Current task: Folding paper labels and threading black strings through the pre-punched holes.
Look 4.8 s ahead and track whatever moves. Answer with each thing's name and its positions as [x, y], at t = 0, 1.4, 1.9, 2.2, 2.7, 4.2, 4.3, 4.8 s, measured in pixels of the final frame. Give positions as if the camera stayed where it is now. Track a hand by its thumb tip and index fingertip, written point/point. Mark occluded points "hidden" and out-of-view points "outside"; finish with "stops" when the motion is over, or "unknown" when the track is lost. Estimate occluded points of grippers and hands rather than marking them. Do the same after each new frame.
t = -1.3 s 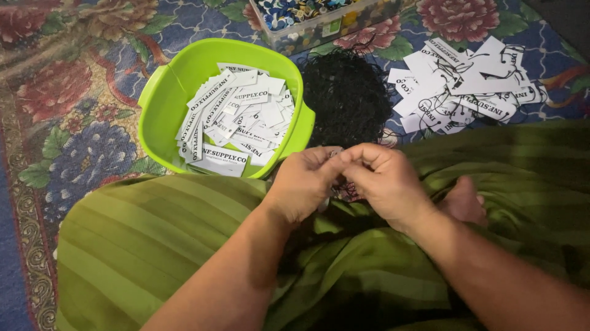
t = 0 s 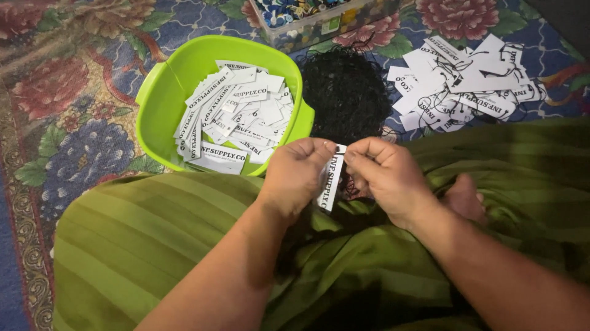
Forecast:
white printed paper label: [331, 178] [334, 183] [333, 182] [337, 184] [369, 125] [420, 78] stops
black string: [342, 154] hidden [344, 155] [349, 156] [406, 109] hidden hidden hidden
left hand: [331, 145]/[337, 152] [339, 161]/[337, 167] [338, 160]/[339, 168] [341, 157]/[342, 167] [278, 107]/[284, 113] [230, 152]/[231, 155] [227, 154]/[227, 156] [229, 132]/[234, 143]
right hand: [349, 157]/[342, 157] [345, 165]/[339, 160] [348, 160]/[344, 159] [352, 154]/[349, 158] [410, 109]/[405, 115] [353, 168]/[345, 161] [356, 161]/[347, 155] [357, 157]/[350, 155]

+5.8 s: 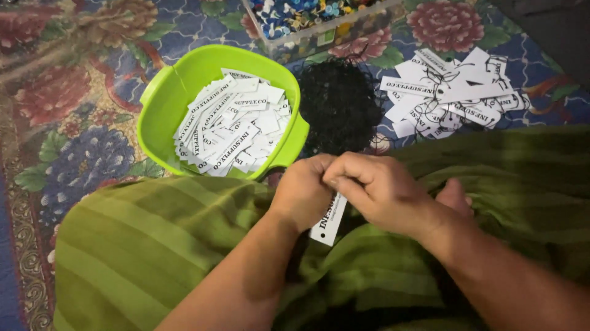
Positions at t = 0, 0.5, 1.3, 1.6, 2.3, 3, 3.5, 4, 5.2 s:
white printed paper label: [330, 213] [318, 176] [336, 187] [341, 203] [345, 211] [333, 207] [346, 185] [343, 188] [331, 171]
black string: hidden [330, 155] [349, 147] [348, 147] [339, 161] hidden hidden hidden [346, 158]
left hand: [334, 182]/[346, 179] [302, 142]/[309, 135] [336, 151]/[340, 141] [343, 173]/[343, 129] [349, 185]/[349, 173] [324, 182]/[328, 181] [325, 163]/[327, 163] [336, 160]/[339, 159] [329, 170]/[338, 155]
right hand: [336, 177]/[328, 184] [357, 162]/[344, 165] [355, 146]/[360, 164] [354, 148]/[356, 158] [349, 165]/[353, 177] [379, 117]/[386, 131] [358, 150]/[350, 132] [351, 173]/[352, 177] [352, 162]/[354, 164]

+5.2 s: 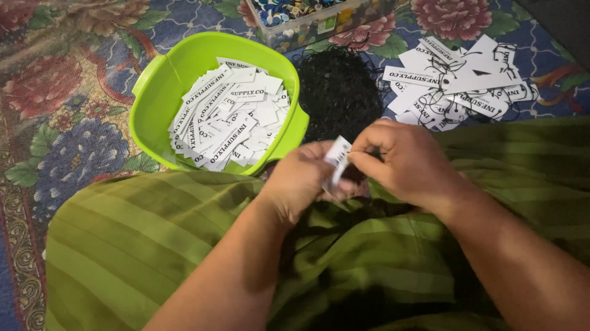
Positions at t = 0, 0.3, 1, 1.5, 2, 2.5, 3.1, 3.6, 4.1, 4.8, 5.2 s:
white printed paper label: [336, 165] [341, 172] [333, 185] [339, 192] [347, 193] [342, 196] [341, 201] [323, 169] [321, 174] [333, 156] [334, 163]
black string: [349, 153] [359, 152] [352, 159] [344, 162] [338, 156] [351, 151] [338, 166] [324, 137] [334, 154] [352, 144] [354, 142]
left hand: [332, 165]/[341, 150] [343, 168]/[352, 146] [333, 149]/[346, 155] [338, 162]/[343, 165] [334, 151]/[344, 158] [357, 158]/[353, 145] [352, 181]/[352, 176] [318, 142]/[321, 139] [320, 150]/[320, 143] [357, 160]/[344, 141] [351, 154]/[331, 136]
right hand: [356, 157]/[358, 159] [368, 158]/[368, 164] [364, 162]/[364, 166] [356, 165]/[354, 166] [347, 169]/[341, 159] [352, 155]/[346, 150] [343, 145]/[334, 145] [372, 139]/[369, 140] [354, 164]/[340, 165] [356, 147]/[348, 154] [357, 138]/[349, 154]

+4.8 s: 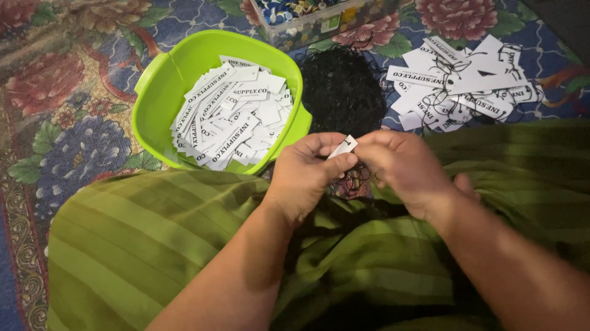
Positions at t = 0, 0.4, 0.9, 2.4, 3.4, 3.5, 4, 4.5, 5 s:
white printed paper label: [334, 156] [333, 163] [341, 167] [335, 158] [331, 175] [334, 174] [334, 177] [332, 172] [335, 172]
black string: [352, 144] [354, 142] [356, 138] [343, 144] [340, 148] [347, 146] [344, 150] [334, 154] [339, 151]
left hand: [357, 160]/[344, 141] [351, 154]/[331, 136] [350, 149]/[341, 140] [352, 156]/[342, 148] [344, 153]/[340, 148] [345, 148]/[345, 148] [353, 160]/[336, 146] [340, 154]/[331, 151] [330, 150]/[332, 157]
right hand: [357, 147]/[348, 154] [357, 138]/[349, 154] [362, 142]/[357, 146] [357, 154]/[351, 163] [354, 157]/[349, 164] [361, 156]/[353, 160] [357, 159]/[352, 162] [348, 160]/[345, 163] [348, 158]/[343, 159]

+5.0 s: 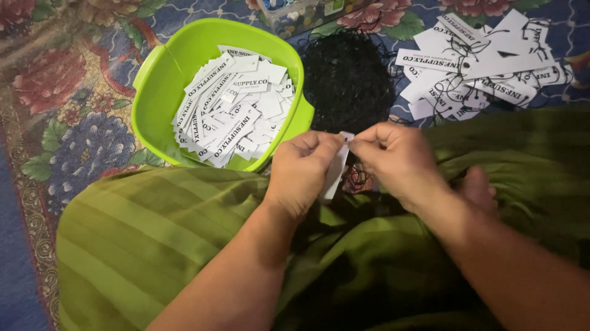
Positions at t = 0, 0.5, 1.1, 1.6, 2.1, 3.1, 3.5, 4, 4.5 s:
white printed paper label: [336, 166] [350, 170] [361, 170] [430, 102] [500, 52] stops
white printed paper label: [234, 134] [234, 134] [234, 134] hidden hidden [349, 136] [329, 142] [327, 140] [314, 131]
black string: [346, 141] [340, 137] [352, 143] [462, 90] hidden hidden hidden hidden hidden
left hand: [336, 140]/[338, 147] [350, 150]/[336, 134] [345, 158]/[345, 145] [269, 108]/[270, 109] [245, 144]/[248, 127] [340, 148]/[346, 134] [354, 147]/[349, 145] [357, 152]/[348, 156] [337, 135]/[337, 142]
right hand: [355, 148]/[350, 149] [348, 143]/[338, 140] [367, 144]/[356, 144] [471, 88]/[472, 83] [504, 91]/[494, 88] [372, 153]/[377, 152] [357, 155]/[350, 155] [358, 147]/[352, 148] [364, 146]/[356, 142]

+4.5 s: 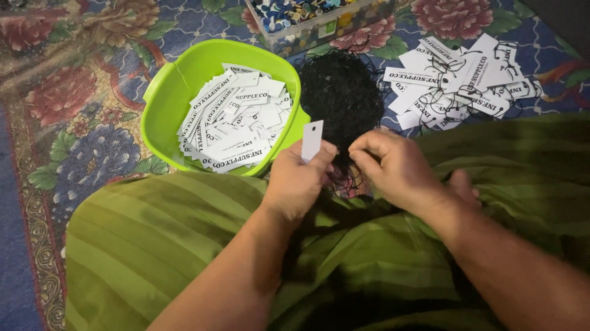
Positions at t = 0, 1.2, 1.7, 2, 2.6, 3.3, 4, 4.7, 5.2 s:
white printed paper label: [312, 143] [322, 149] [311, 145] [326, 156] [330, 179] [329, 185] [337, 187] [327, 176] [323, 173]
black string: [343, 158] [345, 169] [336, 153] [337, 152] [341, 155] [339, 155] [341, 154] [328, 160] [333, 155]
left hand: [333, 146]/[334, 153] [340, 160]/[340, 166] [327, 144]/[329, 159] [335, 160]/[341, 155] [328, 151]/[342, 153] [335, 149]/[331, 157] [331, 155]/[334, 159] [315, 155]/[318, 152] [319, 156]/[322, 147]
right hand: [359, 156]/[351, 153] [366, 159]/[353, 130] [346, 160]/[341, 156] [347, 156]/[343, 160] [351, 157]/[351, 158] [347, 162]/[341, 158] [345, 165]/[338, 155] [343, 176]/[342, 181] [347, 171]/[338, 165]

